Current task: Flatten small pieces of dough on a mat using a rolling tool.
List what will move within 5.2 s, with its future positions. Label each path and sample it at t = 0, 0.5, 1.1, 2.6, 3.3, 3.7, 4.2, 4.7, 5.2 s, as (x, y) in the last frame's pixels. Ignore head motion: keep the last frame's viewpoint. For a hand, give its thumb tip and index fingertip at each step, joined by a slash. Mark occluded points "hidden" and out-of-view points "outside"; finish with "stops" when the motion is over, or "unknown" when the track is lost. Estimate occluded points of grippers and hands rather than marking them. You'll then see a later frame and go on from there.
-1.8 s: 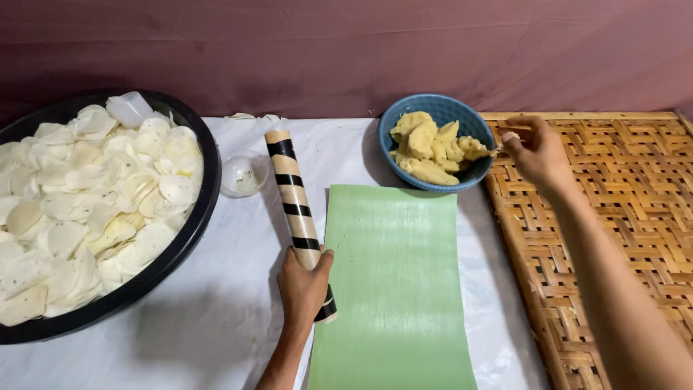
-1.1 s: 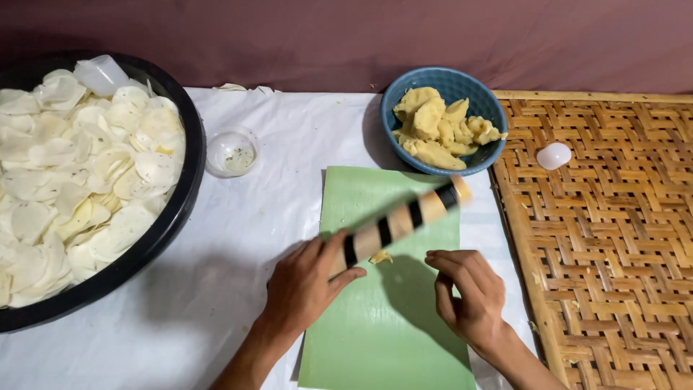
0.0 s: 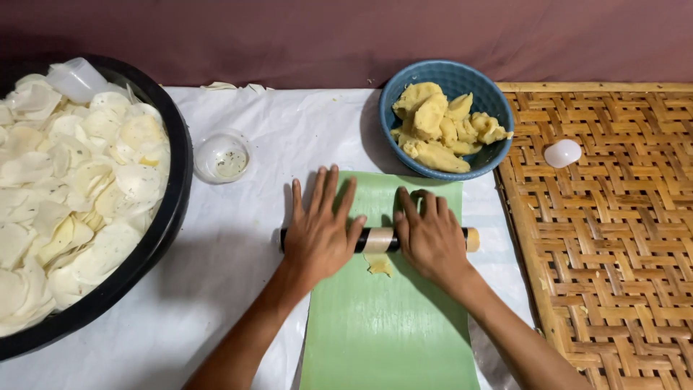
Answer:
black-striped rolling pin: (379, 239) (379, 235) (386, 258) (382, 232) (384, 281) (385, 257) (384, 286) (384, 248) (389, 272)
green mat: (390, 281) (390, 281) (390, 281) (390, 281) (390, 281) (390, 281) (390, 281) (381, 289) (380, 304)
left hand: (368, 215)/(353, 179) (368, 223)/(347, 180) (358, 269)/(360, 239) (350, 253)/(354, 221) (346, 295)/(348, 260) (359, 237)/(344, 199) (360, 298)/(350, 258) (351, 262)/(347, 233) (360, 279)/(357, 261)
right hand: (399, 216)/(403, 193) (395, 226)/(409, 194) (401, 265)/(406, 239) (404, 213)/(415, 217) (409, 299)/(412, 259) (400, 246)/(408, 207) outside/(360, 337) outside/(364, 338) (406, 254)/(411, 225)

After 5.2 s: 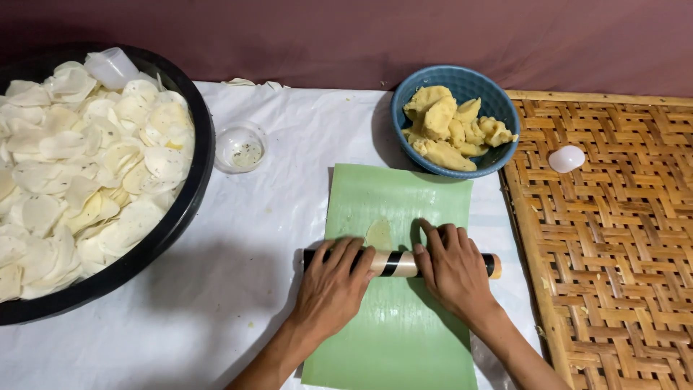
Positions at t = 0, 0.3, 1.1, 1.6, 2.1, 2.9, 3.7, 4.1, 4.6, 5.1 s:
black-striped rolling pin: (401, 263) (404, 257) (402, 274) (403, 259) (403, 278) (405, 316) (397, 262) (401, 280) (409, 317) (408, 264)
green mat: (394, 274) (394, 274) (394, 274) (394, 274) (394, 274) (396, 293) (395, 277) stops
left hand: (373, 268)/(371, 251) (383, 260)/(376, 224) (375, 291)/(361, 249) (382, 249)/(359, 209) (379, 238)/(357, 204) (359, 324)/(366, 299) (372, 247)/(360, 213) (371, 270)/(360, 235) (361, 317)/(364, 304) (384, 258)/(364, 219)
right hand: (418, 248)/(423, 221) (422, 238)/(429, 204) (425, 287)/(442, 248) (424, 251)/(437, 213) (424, 236)/(438, 209) outside/(392, 361) (411, 225)/(424, 200) (411, 258)/(419, 221) (431, 332)/(421, 298) (417, 264)/(420, 224)

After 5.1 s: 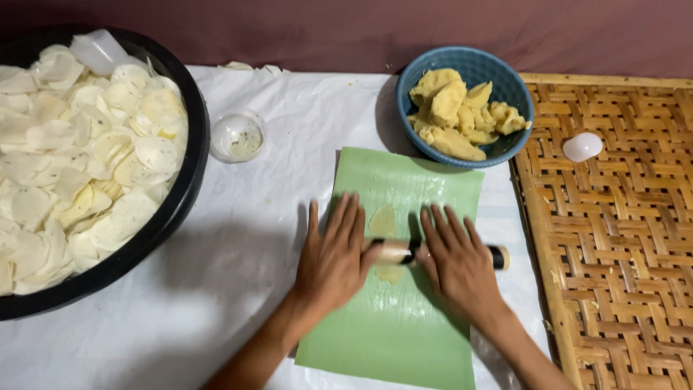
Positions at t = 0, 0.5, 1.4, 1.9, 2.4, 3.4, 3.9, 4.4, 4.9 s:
black-striped rolling pin: (407, 252) (404, 273) (372, 239) (365, 220) (367, 218) (361, 205) (361, 207) (366, 214) (405, 245)
small piece of yellow dough: hidden hidden hidden hidden (483, 114) (397, 242) (407, 248) (398, 253) (405, 267)
left hand: (383, 246)/(363, 206) (377, 290)/(366, 241) (336, 256)/(337, 224) (333, 232)/(332, 209) (334, 229)/(334, 206) (332, 223)/(322, 202) (332, 219)/(324, 204) (339, 231)/(331, 205) (373, 264)/(372, 232)
right hand: (417, 253)/(421, 212) (423, 298)/(429, 254) (426, 362)/(438, 312) (498, 115)/(501, 114) (501, 112)/(499, 124) (439, 234)/(436, 228) (399, 255)/(408, 237) (399, 273)/(401, 242) (417, 297)/(407, 270)

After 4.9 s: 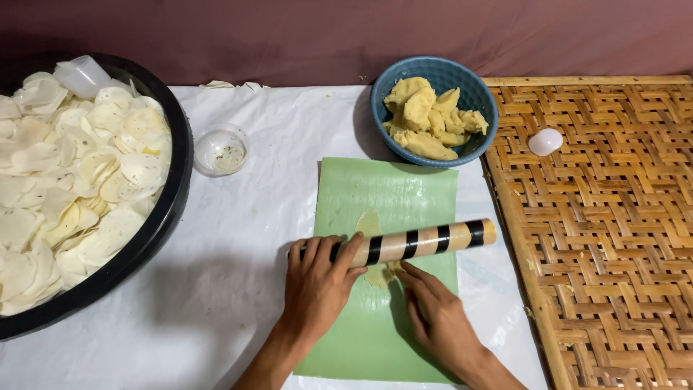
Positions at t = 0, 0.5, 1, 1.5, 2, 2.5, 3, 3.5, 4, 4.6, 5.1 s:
black-striped rolling pin: (393, 247) (398, 263) (395, 255) (396, 238) (396, 228) (394, 240) (407, 266) (396, 231) (405, 249) (401, 219) (402, 247)
left hand: (364, 269)/(360, 236) (374, 271)/(366, 240) (371, 249)/(357, 214) (373, 208)/(349, 170) (368, 196)/(346, 161) (367, 206)/(344, 173) (366, 287)/(354, 248) (368, 203)/(342, 173) (382, 267)/(369, 230) (380, 198)/(360, 164) (365, 206)/(338, 174)
right hand: (408, 298)/(397, 272) (419, 256)/(417, 222) (414, 242)/(424, 203) (418, 203)/(433, 176) (415, 195)/(442, 171) (423, 206)/(444, 187) (436, 267)/(443, 230) (419, 193)/(437, 176) (424, 251)/(431, 224) (406, 196)/(415, 178) (404, 205)/(422, 181)

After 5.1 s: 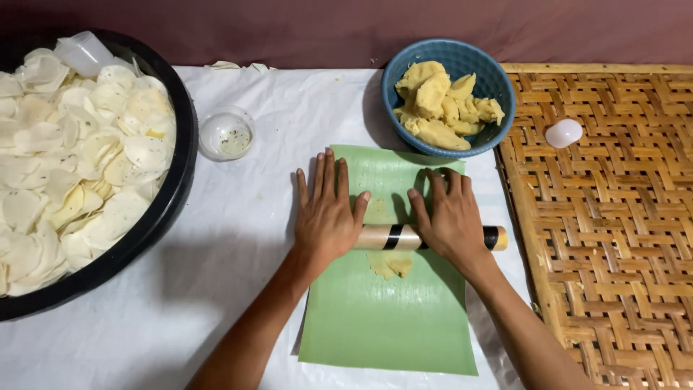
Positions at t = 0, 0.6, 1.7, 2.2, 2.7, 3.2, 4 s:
black-striped rolling pin: (405, 237) (404, 238) (411, 270) (402, 264) (370, 245) (343, 227) (341, 221)
green mat: (391, 253) (391, 253) (391, 253) (384, 253) (351, 251) (318, 230) (312, 215)
left hand: (369, 195)/(343, 162) (370, 213)/(351, 185) (378, 280)/(362, 241) (366, 283)/(356, 253) (333, 263)/(325, 238) (308, 248)/(298, 225) (305, 192)/(281, 163)
right hand: (409, 195)/(428, 171) (416, 212)/(424, 183) (429, 277)/(434, 242) (401, 371)/(386, 332) (378, 361)/(356, 333) (365, 323)/(339, 303) (366, 188)/(369, 159)

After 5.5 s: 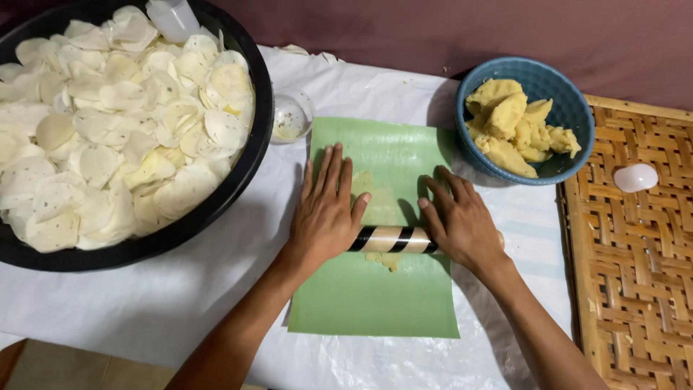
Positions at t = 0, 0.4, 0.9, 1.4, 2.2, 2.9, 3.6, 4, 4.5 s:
black-striped rolling pin: (398, 239) (403, 271) (402, 296) (396, 236) (402, 276) (403, 276) (401, 285) (408, 249) (410, 260)
left hand: (370, 192)/(350, 158) (369, 278)/(357, 234) (356, 308)/(358, 284) (349, 253)/(351, 230) (377, 304)/(371, 259) (382, 289)/(369, 243) (390, 306)/(371, 250) (404, 231)/(376, 185) (402, 251)/(375, 206)
right hand: (419, 202)/(423, 178) (431, 279)/(436, 238) (434, 354)/(424, 332) (428, 251)/(429, 235) (414, 292)/(426, 248) (416, 283)/(427, 240) (415, 296)/(429, 255) (417, 222)/(435, 187) (418, 238)/(436, 203)

